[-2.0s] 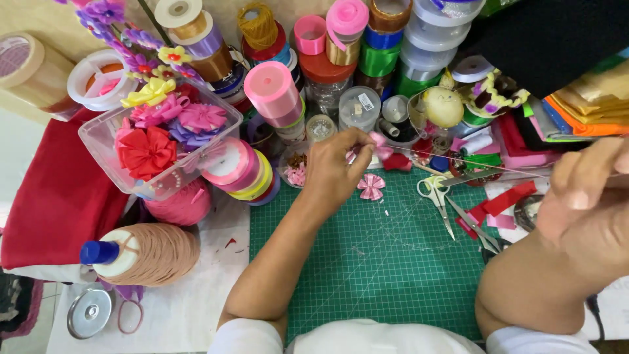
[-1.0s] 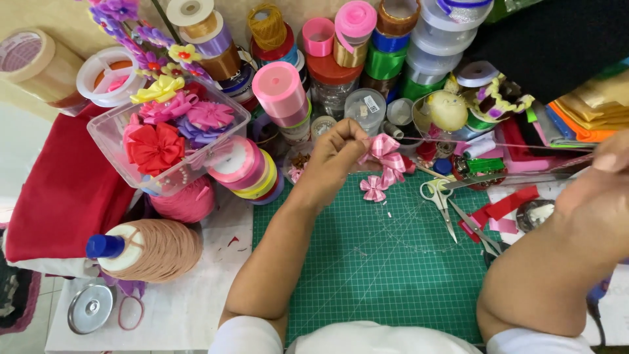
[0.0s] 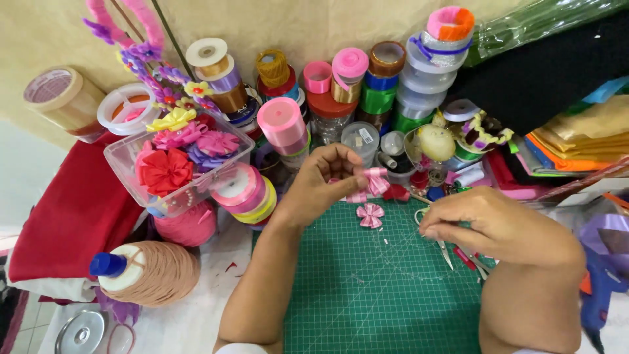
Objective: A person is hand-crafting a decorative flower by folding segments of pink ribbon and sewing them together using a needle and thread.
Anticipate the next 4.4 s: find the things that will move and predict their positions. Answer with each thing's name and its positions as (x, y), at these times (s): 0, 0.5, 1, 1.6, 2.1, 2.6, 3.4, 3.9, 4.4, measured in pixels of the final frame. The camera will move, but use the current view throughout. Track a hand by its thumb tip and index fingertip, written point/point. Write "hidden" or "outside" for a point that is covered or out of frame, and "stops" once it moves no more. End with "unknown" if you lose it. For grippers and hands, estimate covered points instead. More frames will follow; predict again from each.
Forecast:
pink ribbon petals strung into a flower: (369, 183) (391, 184) (402, 185) (403, 191) (413, 193) (412, 194) (417, 184) (399, 197) (381, 178)
left hand: (366, 180)/(360, 167) (367, 185)/(361, 146) (382, 196)/(369, 148) (387, 191)/(375, 148) (389, 194)/(366, 140) (387, 191)/(367, 143) (386, 189)/(356, 139) (376, 171)/(360, 142) (375, 175)/(353, 141)
right hand: (426, 237)/(425, 240) (396, 189)/(396, 166) (399, 179)/(403, 170) (391, 195)/(393, 179) (392, 186)/(392, 186) (399, 189)/(398, 194) (397, 181)/(404, 164) (387, 177)/(383, 180) (417, 179)/(413, 122)

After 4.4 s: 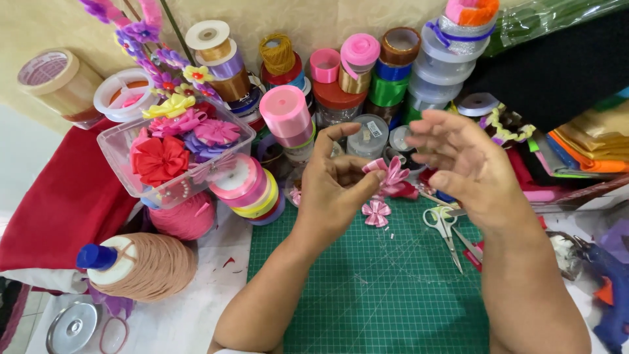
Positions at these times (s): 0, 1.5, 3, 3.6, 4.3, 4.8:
pink ribbon petals strung into a flower: (389, 176) (401, 177) (409, 168) (406, 163) (402, 161) (408, 160)
left hand: (383, 172)/(361, 134) (389, 180)/(371, 134) (394, 176)/(357, 118) (386, 173)/(353, 124) (388, 170)/(347, 122) (391, 170)/(342, 127)
right hand: (430, 178)/(427, 115) (395, 179)/(388, 180) (397, 178)/(396, 177) (400, 172)/(396, 169) (399, 170)/(395, 166) (396, 162)/(393, 159)

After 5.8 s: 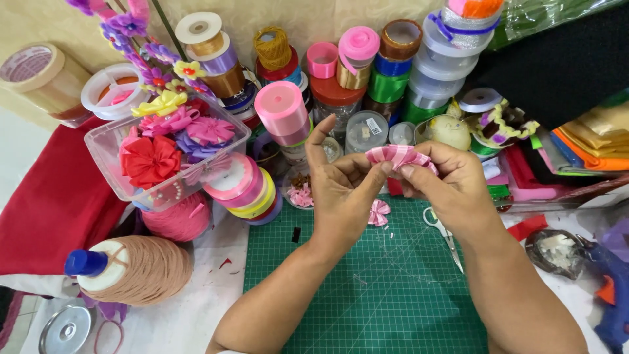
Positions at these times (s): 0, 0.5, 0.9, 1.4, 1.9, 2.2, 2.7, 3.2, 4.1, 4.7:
left hand: (389, 165)/(332, 119) (390, 166)/(334, 122) (389, 166)/(334, 124) (400, 170)/(346, 130) (401, 169)/(356, 125) (397, 177)/(350, 113) (386, 169)/(338, 109) (391, 171)/(340, 112) (388, 172)/(347, 109) (392, 171)/(350, 109)
right hand: (401, 165)/(399, 167) (405, 166)/(406, 166) (401, 168)/(401, 165) (402, 164)/(404, 162) (400, 161)/(404, 154) (392, 177)/(398, 171) (399, 179)/(403, 177) (398, 174)/(403, 170) (403, 178)/(408, 184) (400, 171)/(402, 167)

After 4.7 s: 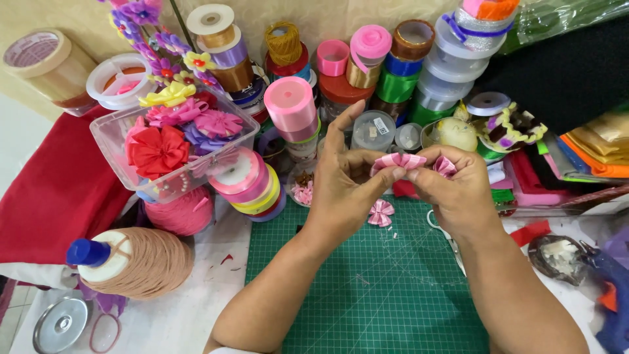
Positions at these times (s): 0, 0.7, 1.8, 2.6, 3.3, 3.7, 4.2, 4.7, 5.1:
pink ribbon petals strung into a flower: (405, 163) (398, 165) (382, 159) (400, 164) (396, 165) (390, 160) (392, 157) (393, 157) (388, 155)
left hand: (404, 169)/(363, 105) (399, 173)/(368, 108) (388, 164)/(347, 101) (398, 169)/(360, 107) (399, 172)/(362, 108) (394, 166)/(355, 104) (397, 166)/(358, 106) (400, 164)/(356, 104) (394, 159)/(349, 107)
right hand: (409, 170)/(411, 167) (406, 176)/(407, 174) (419, 178)/(411, 167) (409, 168)/(403, 158) (413, 173)/(407, 168) (405, 170)/(410, 172) (406, 164)/(408, 169) (407, 160)/(413, 165) (404, 164)/(407, 170)

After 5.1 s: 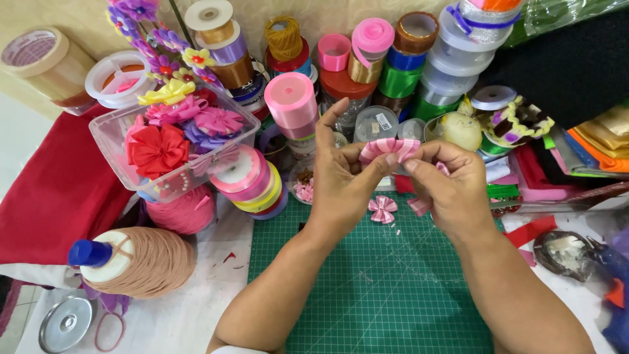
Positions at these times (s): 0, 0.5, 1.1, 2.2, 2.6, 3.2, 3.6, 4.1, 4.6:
pink ribbon petals strung into a flower: (391, 151) (398, 150) (391, 160) (376, 151) (361, 146) (359, 146) (367, 144) (384, 153) (391, 150)
left hand: (397, 156)/(351, 103) (403, 154)/(360, 110) (398, 166)/(367, 106) (384, 155)/(343, 100) (373, 148)/(329, 93) (371, 148)/(326, 93) (377, 149)/(333, 95) (384, 156)/(344, 101) (392, 155)/(348, 102)
right hand: (408, 161)/(411, 167) (411, 157)/(413, 156) (402, 166)/(403, 168) (406, 169)/(405, 142) (405, 169)/(391, 158) (399, 161)/(377, 176) (410, 153)/(409, 159) (400, 165)/(391, 162) (404, 161)/(411, 172)

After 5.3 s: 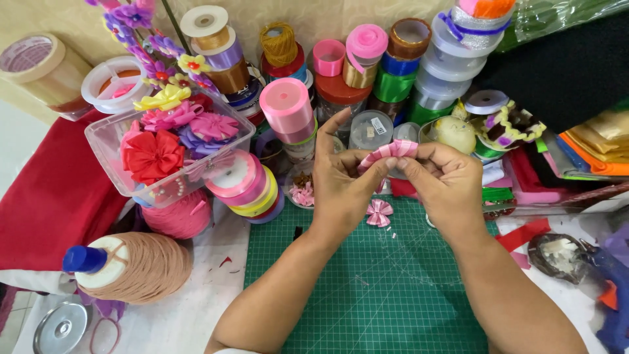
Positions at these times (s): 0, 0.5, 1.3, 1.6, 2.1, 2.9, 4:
pink ribbon petals strung into a flower: (390, 152) (387, 150) (382, 158) (379, 160) (345, 141) (306, 127) (344, 143)
left hand: (393, 159)/(352, 114) (390, 155)/(341, 120) (388, 167)/(349, 115) (387, 167)/(352, 115) (354, 146)/(311, 100) (313, 128)/(268, 93) (352, 141)/(312, 103)
right hand: (400, 159)/(401, 156) (401, 158)/(401, 160) (395, 163)/(400, 157) (387, 163)/(395, 158) (380, 184)/(376, 191) (377, 179)/(383, 187) (395, 168)/(393, 169)

